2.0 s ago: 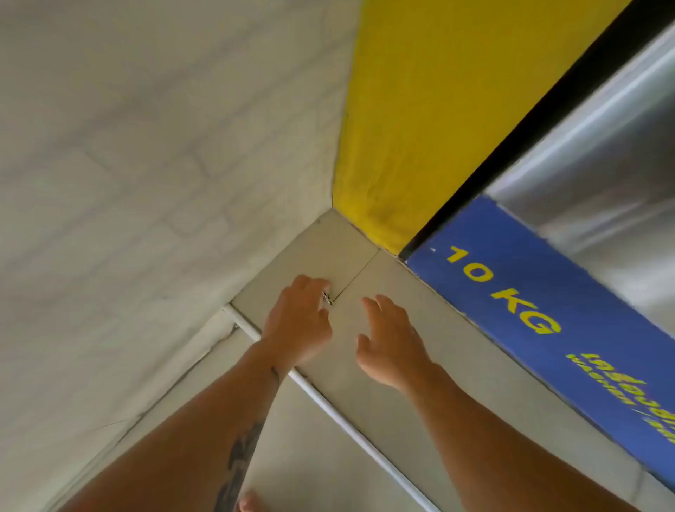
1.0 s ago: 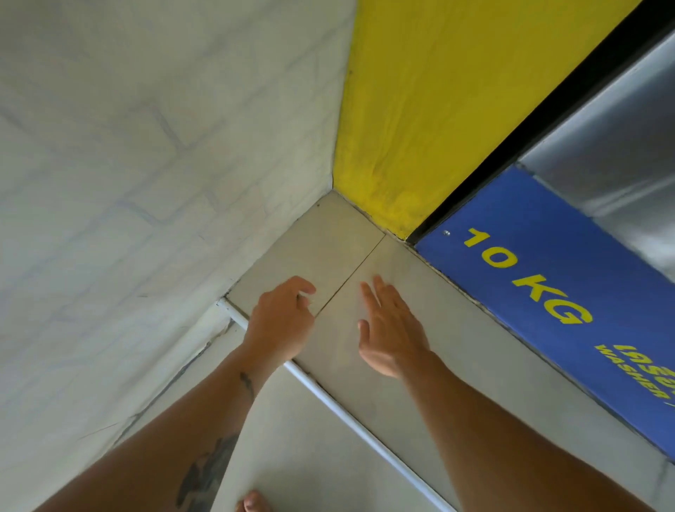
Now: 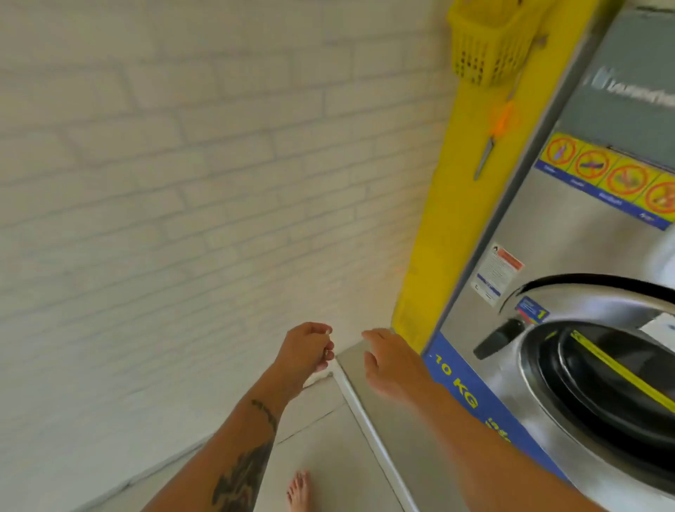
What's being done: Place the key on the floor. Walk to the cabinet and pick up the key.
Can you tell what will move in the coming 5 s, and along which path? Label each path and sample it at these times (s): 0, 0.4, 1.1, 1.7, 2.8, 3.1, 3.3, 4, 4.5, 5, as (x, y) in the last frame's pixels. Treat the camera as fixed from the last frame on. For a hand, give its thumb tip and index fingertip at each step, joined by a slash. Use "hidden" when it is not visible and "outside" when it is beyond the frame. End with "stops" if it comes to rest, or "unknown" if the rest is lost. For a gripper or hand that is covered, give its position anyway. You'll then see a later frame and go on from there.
small bunch of metal keys: (268, 393) (109, 442) hidden hidden hidden hidden hidden hidden hidden hidden
left hand: (319, 342)/(331, 335) (119, 452)/(132, 429) unknown
right hand: (369, 348)/(365, 330) (228, 397)/(222, 362) unknown

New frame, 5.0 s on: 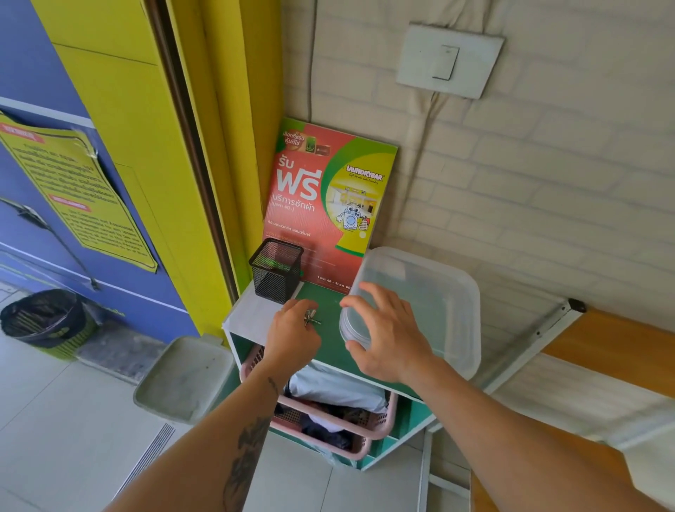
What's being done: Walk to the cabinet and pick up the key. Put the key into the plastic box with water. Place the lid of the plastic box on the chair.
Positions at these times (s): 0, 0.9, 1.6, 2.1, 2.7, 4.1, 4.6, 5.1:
clear plastic box lid: (415, 307) (414, 307) (413, 309) (416, 309) (417, 307) (425, 299) (598, 374) (666, 480)
left hand: (304, 330)/(317, 307) (339, 331)/(344, 319) (336, 332)/(343, 319) (334, 333)/(344, 318) (333, 302)/(343, 289) (383, 286)/(371, 250) (552, 359)/(538, 310) (614, 455)/(594, 411)
right hand: (352, 340)/(345, 303) (362, 351)/(364, 288) (363, 349)/(365, 292) (369, 337)/(370, 287) (374, 342)/(378, 313) (460, 305)/(479, 276) (640, 387)/(654, 353) outside

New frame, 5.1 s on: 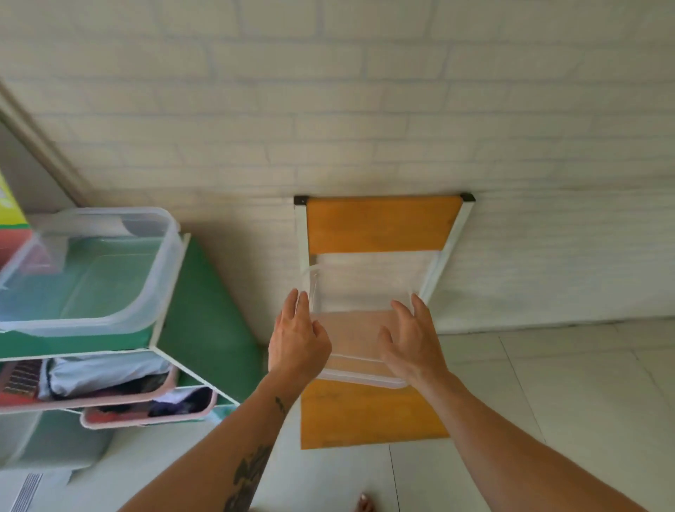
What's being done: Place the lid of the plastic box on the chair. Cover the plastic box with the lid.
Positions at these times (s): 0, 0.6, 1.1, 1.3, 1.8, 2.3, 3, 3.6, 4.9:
small bunch of metal keys: outside outside outside outside outside outside hidden hidden (95, 282)
clear plastic box lid: (361, 323) (355, 363) (355, 359) (345, 357) stops
left hand: (316, 322)/(304, 291) (332, 368)/(326, 344) (325, 364)/(325, 345) (316, 349)/(323, 335) (252, 316)/(272, 303) (13, 287)/(42, 267) outside/(5, 283) outside (57, 252)/(79, 242)
right hand: (384, 326)/(397, 302) (372, 367)/(382, 347) (373, 361)/(382, 340) (366, 349)/(372, 326) (312, 293)/(314, 268) (170, 260)/(189, 230) (141, 258)/(149, 234) (158, 276)/(160, 232) (153, 279)/(158, 235)

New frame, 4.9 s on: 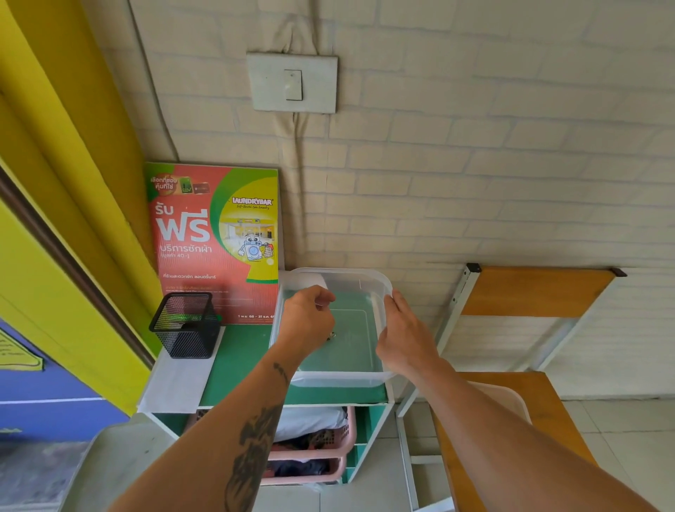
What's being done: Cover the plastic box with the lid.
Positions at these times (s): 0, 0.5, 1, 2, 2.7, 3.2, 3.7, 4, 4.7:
clear plastic box lid: (498, 410) (498, 410) (498, 410) (503, 424) (509, 419) (560, 357) (481, 320) (381, 317) (337, 319)
left hand: (318, 308)/(333, 299) (322, 303)/(339, 297) (441, 325)/(461, 321) (478, 424)/(466, 400) (484, 428)/(475, 401) (529, 365)/(519, 332) (436, 339)/(427, 299) (325, 333)/(324, 295) (291, 329)/(287, 298)
right hand: (383, 336)/(385, 296) (391, 325)/(389, 295) (509, 340)/(502, 314) (537, 435)/(531, 413) (532, 427)/(534, 411) (594, 368)/(592, 343) (517, 330)/(514, 299) (419, 323)/(423, 292) (368, 326)/(378, 299)

